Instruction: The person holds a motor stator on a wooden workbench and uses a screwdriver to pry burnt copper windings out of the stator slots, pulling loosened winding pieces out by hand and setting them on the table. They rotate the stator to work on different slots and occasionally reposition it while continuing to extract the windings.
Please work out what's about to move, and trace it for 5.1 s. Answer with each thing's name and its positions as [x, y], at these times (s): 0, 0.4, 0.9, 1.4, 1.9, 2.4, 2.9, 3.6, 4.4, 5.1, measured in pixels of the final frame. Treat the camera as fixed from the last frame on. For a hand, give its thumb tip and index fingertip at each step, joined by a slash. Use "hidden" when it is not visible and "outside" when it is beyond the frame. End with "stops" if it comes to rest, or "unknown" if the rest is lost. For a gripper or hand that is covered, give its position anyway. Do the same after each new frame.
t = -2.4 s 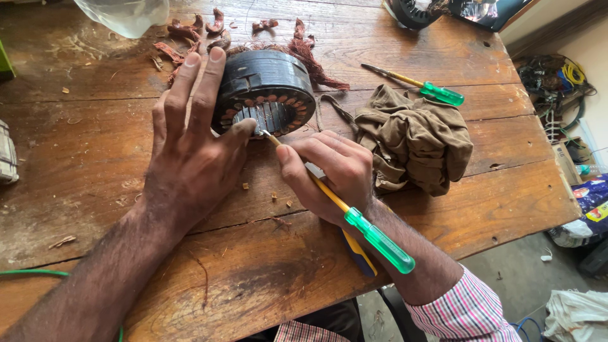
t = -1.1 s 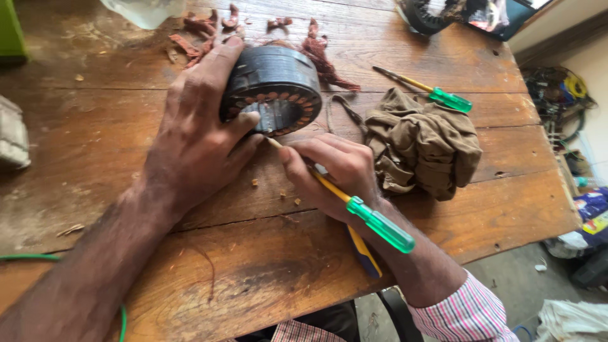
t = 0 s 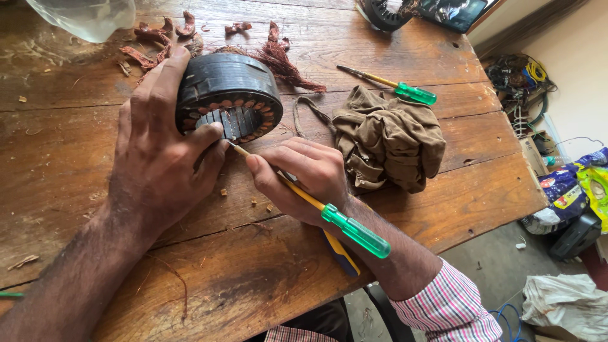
black motor stator with copper windings: [229, 97] [230, 97] [227, 96] [234, 95] [234, 97] [239, 97] [237, 96] [239, 97] stops
screwdriver with green handle and yellow shaft: [315, 203] [317, 205] [317, 205] [321, 200] [311, 203] [312, 205] [315, 198] [306, 208] [294, 216] [313, 207]
right hand: [255, 159]/[259, 160] [255, 160]/[259, 161] [256, 159]/[260, 161] [261, 155]/[264, 153] [252, 166]/[252, 157] [260, 171]/[252, 159] [261, 169]/[250, 153] [260, 175]/[244, 160] [254, 176]/[241, 158] [261, 166]/[247, 150]

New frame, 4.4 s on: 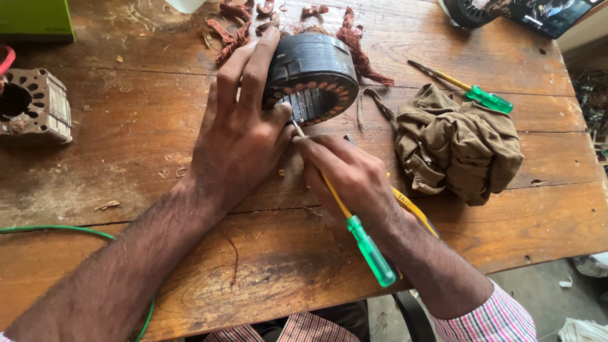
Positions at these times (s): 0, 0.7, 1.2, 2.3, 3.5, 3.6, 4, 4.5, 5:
screwdriver with green handle and yellow shaft: [343, 207] [365, 201] [370, 199] [367, 191] [374, 184] [372, 180] [373, 182] [362, 183] [366, 179]
left hand: [292, 126]/[274, 115] [295, 128]/[276, 113] [296, 126]/[277, 113] [302, 125]/[298, 118] [300, 137]/[293, 111] [297, 139]/[297, 103] [301, 135]/[301, 97] [298, 137]/[289, 104] [297, 144]/[290, 110]
right hand: [309, 161]/[301, 141] [318, 152]/[308, 134] [318, 147]/[309, 131] [316, 145]/[305, 127] [318, 133]/[309, 123] [317, 131]/[310, 119] [328, 136]/[320, 117] [319, 146]/[316, 127] [318, 140]/[311, 126]

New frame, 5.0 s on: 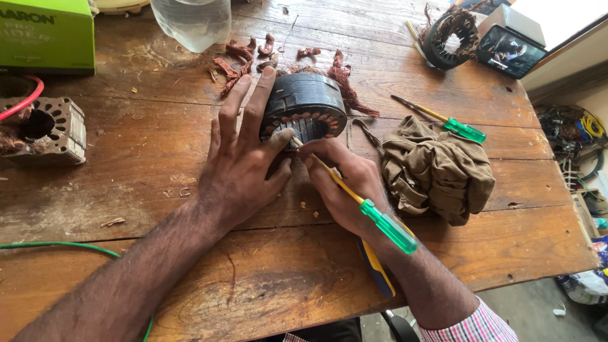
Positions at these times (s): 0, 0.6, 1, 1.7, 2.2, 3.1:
screwdriver with green handle and yellow shaft: [356, 198] [367, 214] [372, 191] [358, 185] [350, 180] [344, 175]
left hand: [292, 166]/[287, 135] [295, 158]/[292, 130] [274, 113]/[264, 83] [299, 166]/[275, 136] [280, 154]/[274, 152] [279, 134]/[260, 137]
right hand: [312, 162]/[306, 150] [330, 162]/[331, 153] [351, 140]/[347, 132] [313, 150]/[345, 99] [299, 157]/[344, 94] [293, 158]/[337, 99]

